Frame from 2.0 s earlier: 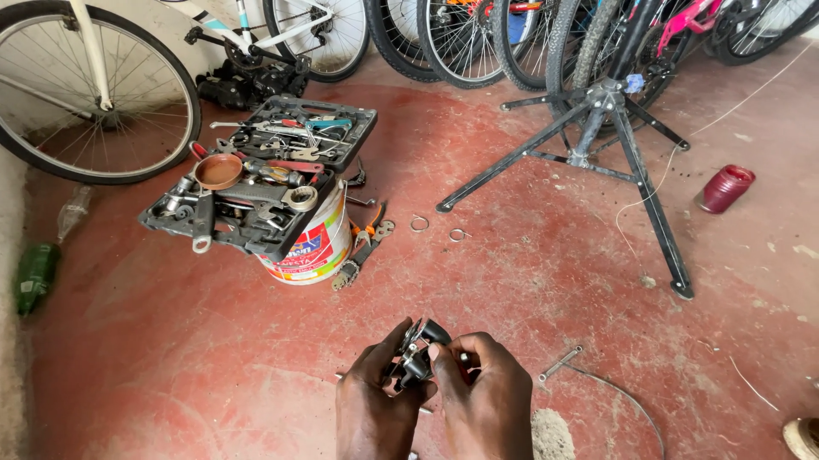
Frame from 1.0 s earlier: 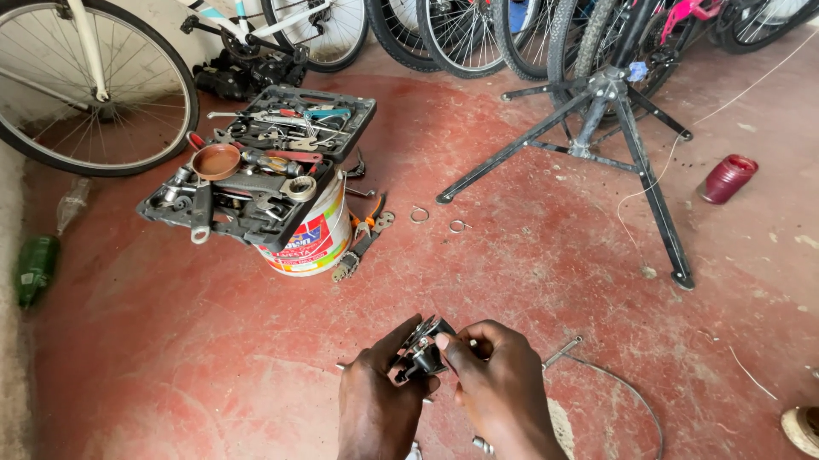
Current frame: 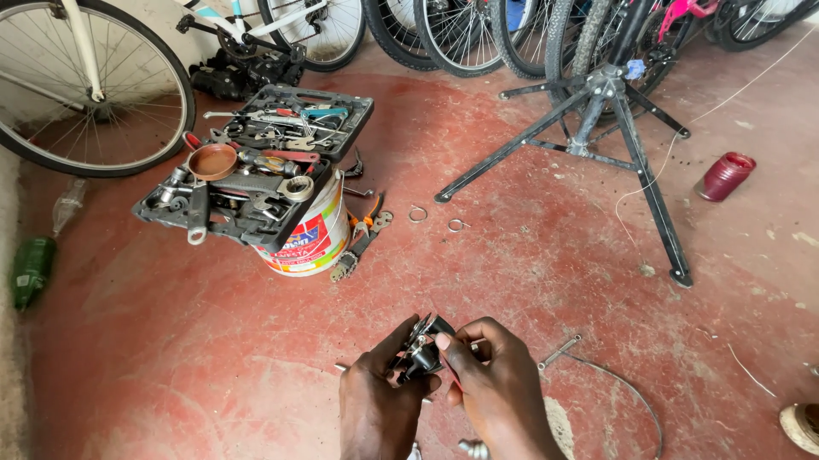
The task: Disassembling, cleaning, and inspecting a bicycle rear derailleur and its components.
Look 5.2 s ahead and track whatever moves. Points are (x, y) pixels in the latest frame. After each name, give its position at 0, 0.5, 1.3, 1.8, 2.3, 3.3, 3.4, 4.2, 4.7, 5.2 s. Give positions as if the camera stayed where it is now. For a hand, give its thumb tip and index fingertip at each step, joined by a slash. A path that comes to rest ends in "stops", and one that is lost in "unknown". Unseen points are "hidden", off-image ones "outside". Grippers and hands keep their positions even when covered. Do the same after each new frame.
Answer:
black and silver rear derailleur: (424, 348) (432, 355) (424, 364) (408, 380) (411, 393) (460, 340) (459, 340) (461, 340) (428, 339) (419, 320)
thin red-handled screwdriver: (450, 371) (477, 443) (476, 428) hidden hidden hidden hidden (501, 424) hidden hidden
left hand: (427, 389)/(412, 325) (435, 393)/(426, 328) (364, 345)/(373, 364) (365, 329)/(367, 310) (384, 297)/(410, 301) (435, 379)/(434, 352) (431, 377)/(432, 350) (434, 371)/(436, 353) (403, 361)/(407, 322) (401, 351)/(397, 317)
right hand: (442, 346)/(448, 360) (462, 327)/(439, 349) (460, 326)/(434, 361) (427, 338)/(416, 375) (426, 357)/(432, 387) (494, 307)/(492, 353) (492, 307)/(485, 351) (493, 312)/(471, 342) (461, 323)/(457, 319) (428, 353)/(442, 303)

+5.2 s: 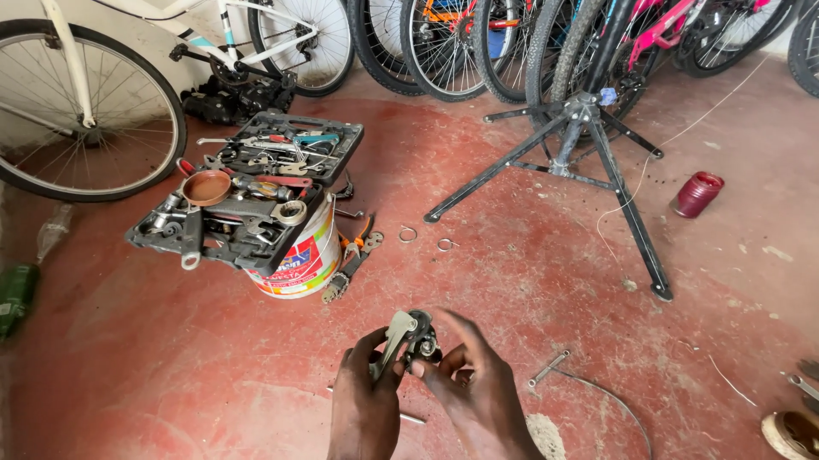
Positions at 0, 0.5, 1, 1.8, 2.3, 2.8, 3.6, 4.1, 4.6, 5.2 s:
black and silver rear derailleur: (411, 340) (406, 343) (407, 344) (401, 344) (403, 377) (426, 379) (402, 396) (405, 399) (399, 382) (396, 393)
left hand: (394, 372)/(389, 338) (393, 371)/(387, 340) (395, 376)/(389, 343) (390, 366)/(386, 353) (399, 400)/(411, 399) (429, 397)/(437, 395) (407, 407)/(413, 403) (404, 412)/(412, 407) (411, 403)/(409, 399) (445, 385)/(457, 391)
right hand: (420, 373)/(433, 324) (434, 347)/(439, 375) (449, 334)/(437, 366) (430, 424)/(434, 444) (489, 384)/(477, 391) (477, 433)/(491, 417) (493, 382)/(497, 402) (485, 392)/(484, 403) (467, 407)/(462, 396) (453, 401)/(457, 401)

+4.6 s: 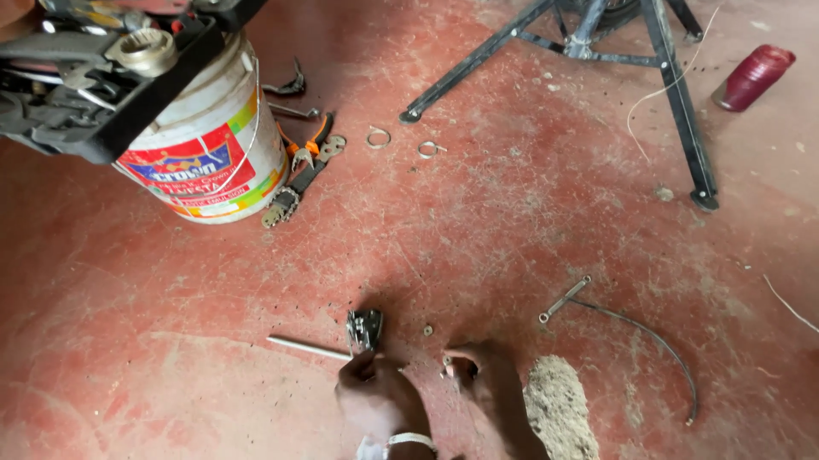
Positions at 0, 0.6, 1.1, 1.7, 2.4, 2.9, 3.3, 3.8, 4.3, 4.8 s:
small round metal washer: (429, 330) (429, 330) (429, 330) (431, 340) (434, 353) hidden hidden hidden hidden (337, 327)
small round metal washer: (448, 363) hidden hidden hidden hidden hidden hidden hidden (431, 287) (412, 289)
left hand: (373, 367)/(371, 360) (424, 338)/(442, 345) (389, 339)/(403, 341) (394, 346)/(407, 349) (414, 340)/(430, 326) (415, 325)/(429, 301) (103, 373)/(257, 348) (205, 304)/(268, 269) (206, 315)/(257, 273) (244, 373)/(281, 319)
right hand: (456, 366)/(449, 351) (436, 360)/(441, 358) (448, 320)/(444, 314) (476, 334)/(475, 326) (468, 388)/(469, 383) (508, 308)/(490, 301) (433, 278)/(368, 248) (428, 312)/(387, 313) (398, 317)/(377, 288) (349, 321)/(324, 324)

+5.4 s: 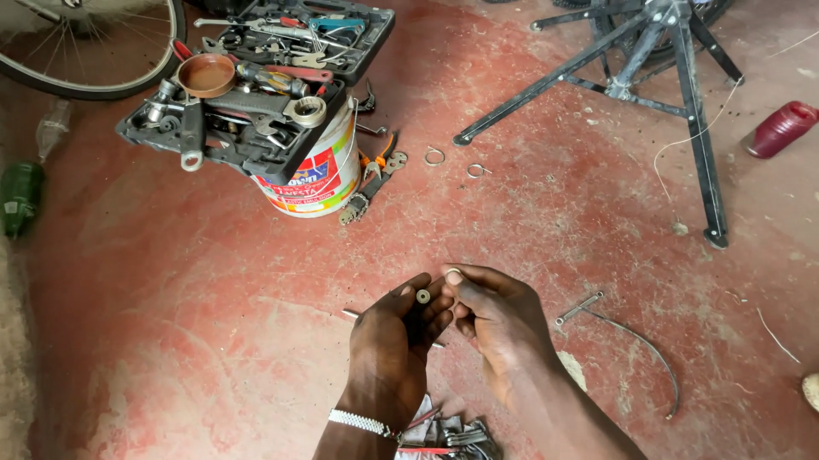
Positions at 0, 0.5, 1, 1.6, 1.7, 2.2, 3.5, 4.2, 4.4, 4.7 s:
black toothed jockey wheel: hidden (408, 316) (397, 316) (400, 315) (409, 314) (441, 273) (434, 270) (430, 270) (427, 271) (434, 259)
small round metal washer: (422, 296) (403, 266) (395, 272) (399, 273) hidden hidden hidden hidden hidden hidden
small round metal washer: (452, 272) (422, 296) (397, 310) (400, 313) (410, 310) (439, 273) (433, 272) (429, 270) (427, 269) (432, 257)
left hand: (403, 293)/(426, 278) (387, 272)/(402, 246) (374, 265)/(393, 243) (382, 268)/(394, 246) (379, 267)/(390, 248) (427, 269)/(434, 278) (420, 273)/(436, 277) (420, 272)/(432, 280) (413, 271)/(433, 279) (419, 265)/(445, 257)
right hand: (453, 281)/(444, 272) (431, 307)/(425, 296) (410, 320)/(401, 311) (410, 309)/(403, 322) (420, 303)/(411, 317) (452, 276)/(442, 274) (456, 280)/(452, 272) (465, 259)/(446, 271) (469, 269)/(455, 273) (471, 281)/(451, 286)

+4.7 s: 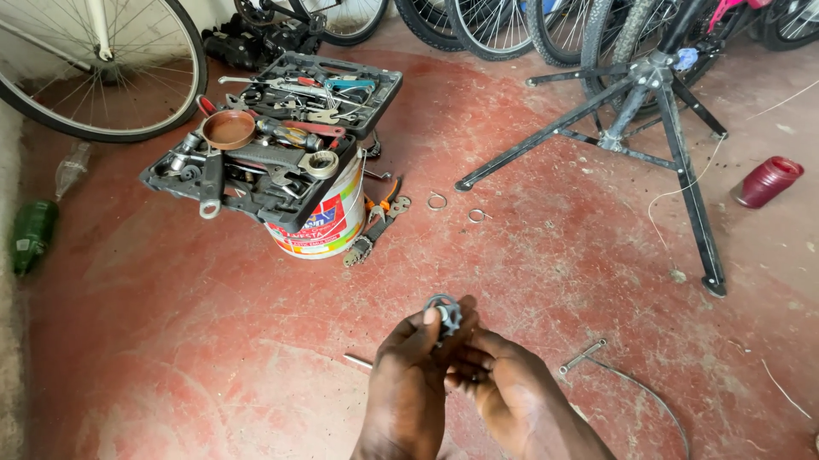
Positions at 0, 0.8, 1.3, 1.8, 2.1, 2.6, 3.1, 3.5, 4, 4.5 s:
black toothed jockey wheel: (443, 316) (461, 321) (462, 326) (425, 317) (428, 317) (435, 307) (438, 309) (447, 308) stops
small round metal washer: hidden hidden (492, 360) (487, 364) (487, 346) (486, 317) hidden hidden hidden hidden
left hand: (430, 321)/(453, 313) (454, 336)/(456, 331) (450, 343)/(453, 331) (415, 325)/(424, 321) (420, 328)/(427, 326) (422, 319)/(436, 315) (432, 325)/(443, 318) (439, 327)/(451, 322) stops
right hand: (476, 335)/(457, 340) (489, 325)/(472, 328) (493, 341)/(468, 332) (476, 328)/(457, 306) (469, 320)/(451, 308) (456, 328)/(447, 302) (457, 328)/(452, 303) (457, 326)/(454, 310) stops

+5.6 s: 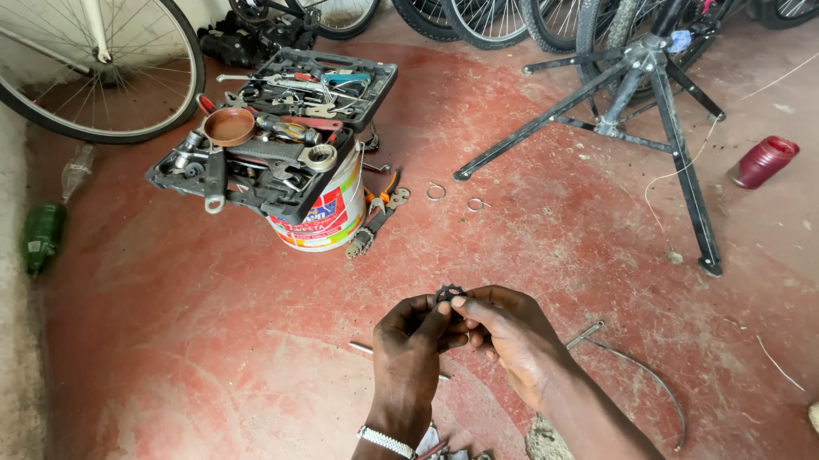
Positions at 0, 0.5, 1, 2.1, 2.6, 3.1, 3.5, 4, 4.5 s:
small round metal washer: hidden hidden hidden hidden hidden hidden (491, 305) (475, 293) (444, 306)
left hand: (444, 308)/(448, 304) (440, 310)/(451, 305) (439, 317)/(451, 308) (438, 304)/(455, 305) (432, 307)/(441, 307) (434, 312)/(447, 305) stops
right hand: (459, 306)/(456, 309) (453, 308)/(452, 319) (447, 316)/(453, 323) (452, 306)/(449, 316) (451, 308)/(443, 321) (476, 297)/(465, 305) (490, 307)/(484, 287) (477, 295)/(477, 289) (446, 318)/(443, 302)

